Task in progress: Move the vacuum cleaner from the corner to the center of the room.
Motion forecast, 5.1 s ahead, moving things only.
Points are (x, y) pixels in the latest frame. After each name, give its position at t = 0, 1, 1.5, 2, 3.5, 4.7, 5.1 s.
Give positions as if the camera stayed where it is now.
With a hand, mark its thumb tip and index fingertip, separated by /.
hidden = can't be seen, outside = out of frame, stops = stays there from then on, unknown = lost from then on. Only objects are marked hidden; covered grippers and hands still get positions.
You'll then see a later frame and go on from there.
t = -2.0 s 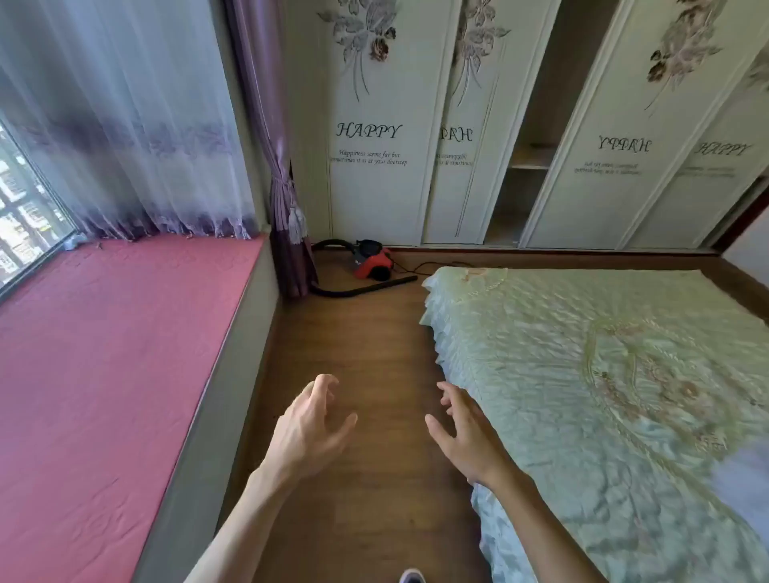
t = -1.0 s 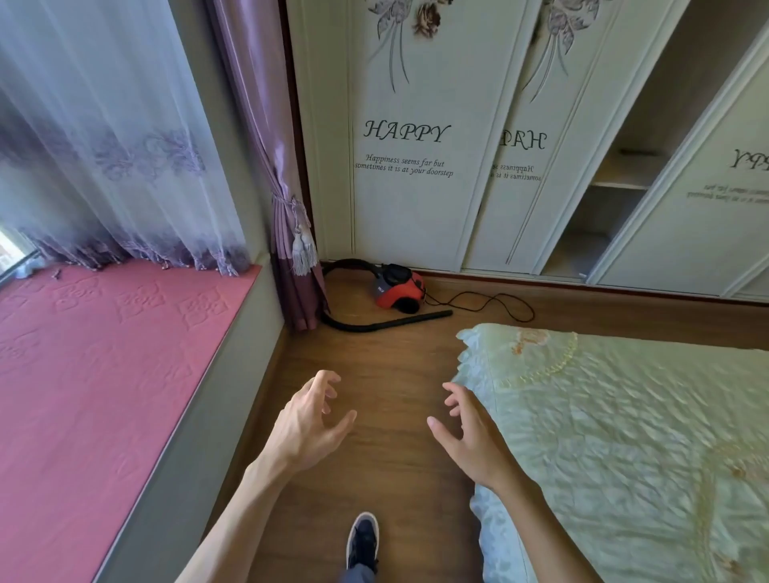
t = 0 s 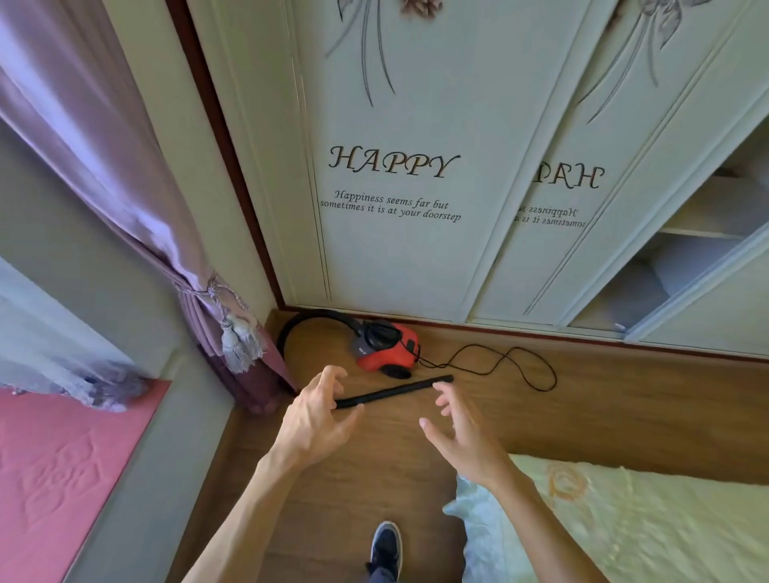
red and black vacuum cleaner: (387, 347) (387, 347) (387, 347) (387, 347) (388, 346) (374, 306) (366, 318)
black vacuum hose with nozzle: (282, 343) (282, 343) (282, 343) (282, 343) (301, 399) (232, 292) (227, 260)
black power plug with cord: (481, 350) (481, 350) (481, 350) (481, 350) (374, 332) (353, 299) (350, 288)
left hand: (363, 406)/(345, 375) (369, 268)/(353, 259) (369, 286)/(352, 284) (377, 319)/(365, 327) (377, 382)/(370, 388) (362, 304)/(344, 303) (344, 309)/(328, 308)
right hand: (422, 416)/(432, 383) (402, 271)/(403, 258) (393, 276)/(388, 269) (388, 306)/(383, 301) (374, 327)/(383, 333) (370, 278)/(376, 287) (357, 282)/(363, 293)

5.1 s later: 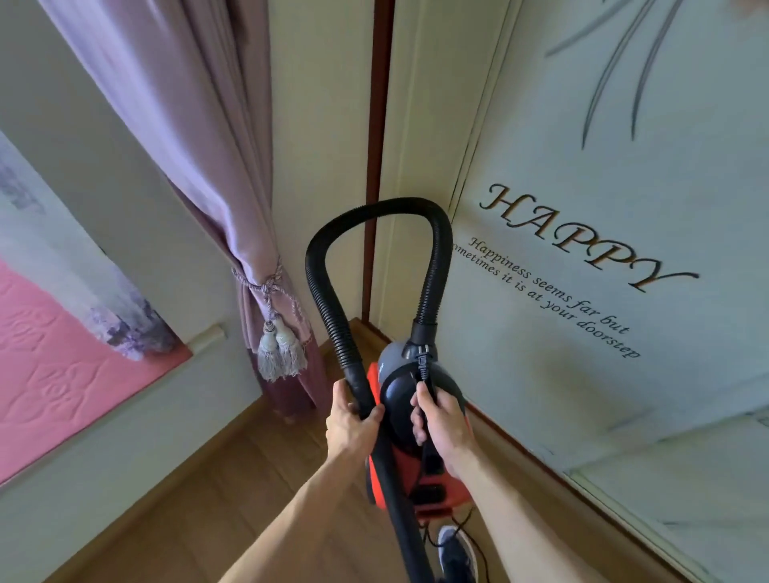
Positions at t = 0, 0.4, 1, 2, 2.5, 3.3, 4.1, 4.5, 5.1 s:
red and black vacuum cleaner: (412, 427) (401, 534) outside outside outside hidden hidden hidden hidden
black vacuum hose with nozzle: (316, 258) (373, 263) (715, 378) hidden hidden hidden hidden hidden hidden
black power plug with cord: (424, 363) (430, 562) outside hidden hidden hidden hidden hidden hidden
left hand: (381, 409)/(361, 395) (386, 457)/(369, 424) outside outside outside unknown
right hand: (418, 386)/(415, 407) (419, 452)/(419, 469) outside outside unknown

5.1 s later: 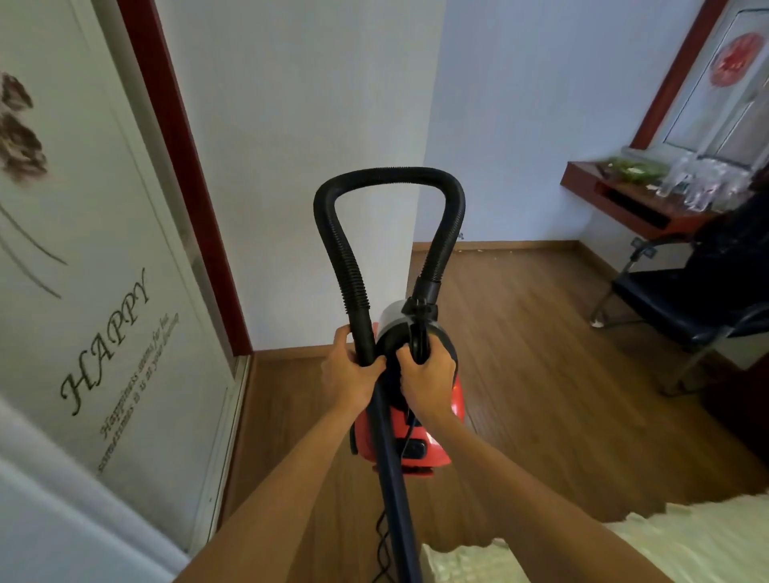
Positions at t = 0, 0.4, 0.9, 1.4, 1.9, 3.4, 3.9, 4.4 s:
red and black vacuum cleaner: (408, 394) (444, 317) (505, 266) (559, 254) (577, 258) (535, 292) (529, 311) (528, 314)
black vacuum hose with nozzle: (327, 219) (397, 188) (478, 151) (529, 161) (553, 178) (508, 245) (495, 269) (487, 279)
black power plug with cord: (419, 319) (455, 260) (520, 219) (570, 212) (586, 219) (541, 267) (532, 285) (529, 288)
left hand: (387, 355)/(361, 328) (428, 281)/(414, 264) (494, 238)/(487, 225) (548, 230)/(543, 213) (568, 235)/(564, 220) (528, 277)/(519, 273) (510, 297)/(503, 293) (499, 306)/(492, 301)
right hand: (406, 348)/(406, 354) (443, 279)/(443, 284) (507, 235)/(509, 239) (561, 225)/(563, 227) (579, 229)/(581, 231) (539, 273)/(540, 273) (531, 291)/(533, 293) (530, 294)/(531, 295)

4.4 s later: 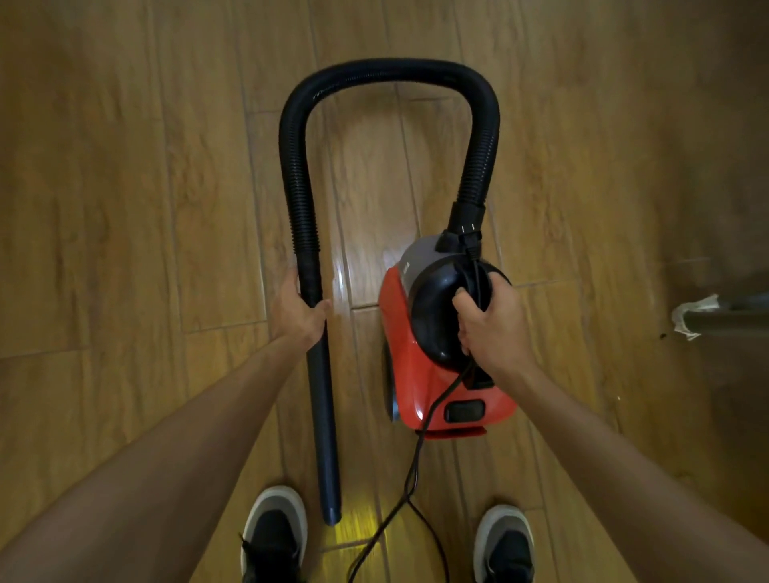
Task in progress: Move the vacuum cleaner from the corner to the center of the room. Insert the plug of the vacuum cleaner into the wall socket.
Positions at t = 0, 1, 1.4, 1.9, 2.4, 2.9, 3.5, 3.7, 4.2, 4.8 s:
black vacuum hose with nozzle: (293, 144) (266, 134) (266, 134) (266, 134) (266, 134) (266, 134) (266, 134) (266, 134) hidden hidden
black power plug with cord: (470, 252) (474, 251) (476, 240) (487, 239) outside hidden hidden hidden hidden hidden
left hand: (329, 298)/(307, 264) (393, 291)/(369, 280) (491, 314)/(460, 312) (474, 367)/(471, 382) outside unknown
right hand: (460, 293)/(463, 302) (464, 267)/(490, 271) (469, 236)/(480, 256) (480, 246)/(492, 245) outside unknown

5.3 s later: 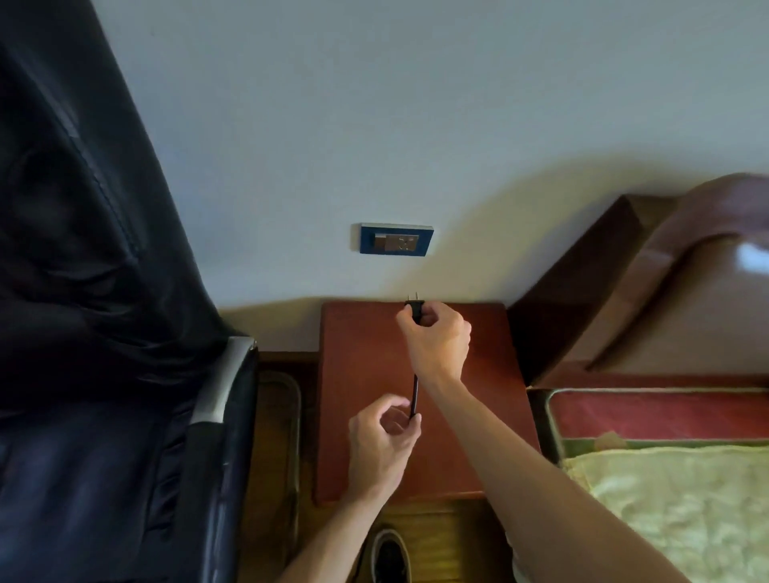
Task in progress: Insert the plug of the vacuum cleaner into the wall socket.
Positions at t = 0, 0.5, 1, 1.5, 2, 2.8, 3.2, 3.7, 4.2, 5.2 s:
black power plug with cord: (416, 310) (404, 266) (405, 260) (406, 261) (411, 261) (412, 257) (411, 258) (410, 254) (407, 252) (405, 243)
left hand: (421, 415)/(416, 406) (424, 341)/(419, 342) (416, 330)/(411, 332) (414, 329)/(411, 320) (411, 329)/(407, 331) (414, 324)/(409, 326) (411, 325)/(409, 321) (410, 319)/(408, 317) (409, 324)/(405, 316) outside
right hand: (408, 306)/(409, 325) (405, 262)/(413, 277) (401, 252)/(410, 267) (400, 253)/(408, 267) (402, 252)/(410, 267) (403, 247)/(412, 263) (404, 247)/(414, 264) (402, 241)/(417, 260) (402, 254)/(408, 260) outside/(336, 545)

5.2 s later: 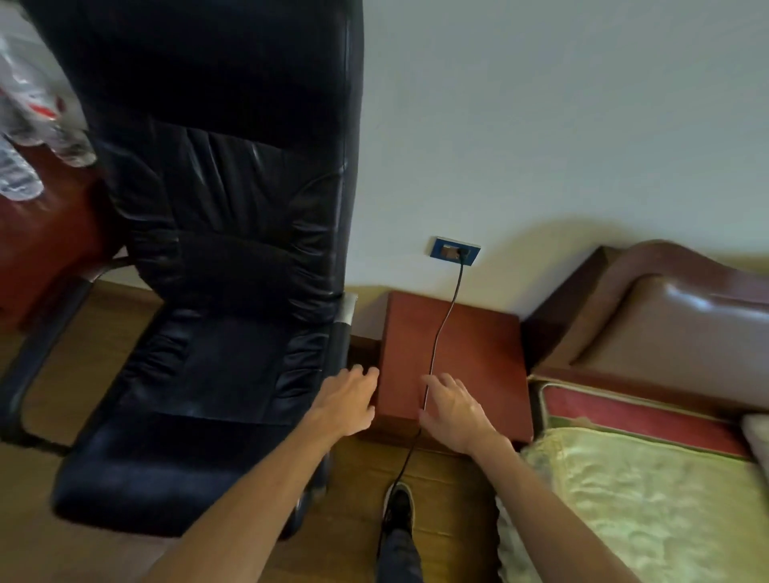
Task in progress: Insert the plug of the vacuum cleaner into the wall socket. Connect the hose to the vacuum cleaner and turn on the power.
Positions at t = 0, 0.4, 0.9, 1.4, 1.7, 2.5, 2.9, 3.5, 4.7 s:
left hand: (378, 400)/(376, 372) (265, 556)/(264, 500) outside unknown
right hand: (420, 408)/(422, 373) (370, 571)/(383, 496) outside outside unknown

